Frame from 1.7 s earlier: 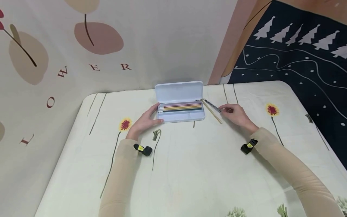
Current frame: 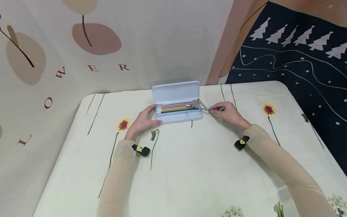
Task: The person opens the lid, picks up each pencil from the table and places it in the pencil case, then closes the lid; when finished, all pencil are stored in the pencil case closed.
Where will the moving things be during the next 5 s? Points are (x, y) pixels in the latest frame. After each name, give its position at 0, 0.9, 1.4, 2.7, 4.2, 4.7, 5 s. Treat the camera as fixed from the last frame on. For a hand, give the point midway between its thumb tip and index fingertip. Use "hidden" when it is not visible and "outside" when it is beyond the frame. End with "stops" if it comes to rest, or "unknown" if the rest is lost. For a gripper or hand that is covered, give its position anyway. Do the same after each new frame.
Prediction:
dark patterned pencil: (200, 108) (182, 108) (174, 108) (175, 107) hidden hidden hidden
pale yellow pencil: (209, 112) hidden hidden hidden (208, 104) (213, 107) (207, 107)
right hand: (207, 110) (188, 108) (179, 107) (181, 106) (212, 108) (220, 109) (215, 109)

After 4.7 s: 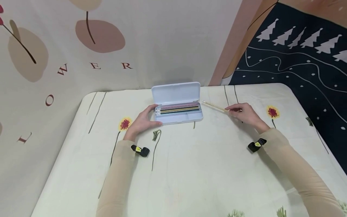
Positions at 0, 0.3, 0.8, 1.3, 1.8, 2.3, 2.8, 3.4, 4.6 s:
pale yellow pencil: (216, 108) (210, 108) (196, 108) (180, 109) (175, 110) (178, 110) (178, 110) (178, 110) hidden
left hand: (155, 114) (155, 114) (155, 113) (155, 114) (155, 113) (155, 114) (154, 113) (153, 112) (151, 106)
right hand: (224, 111) (219, 111) (204, 109) (189, 107) (180, 108) (184, 102) (192, 90) (194, 85) (197, 99)

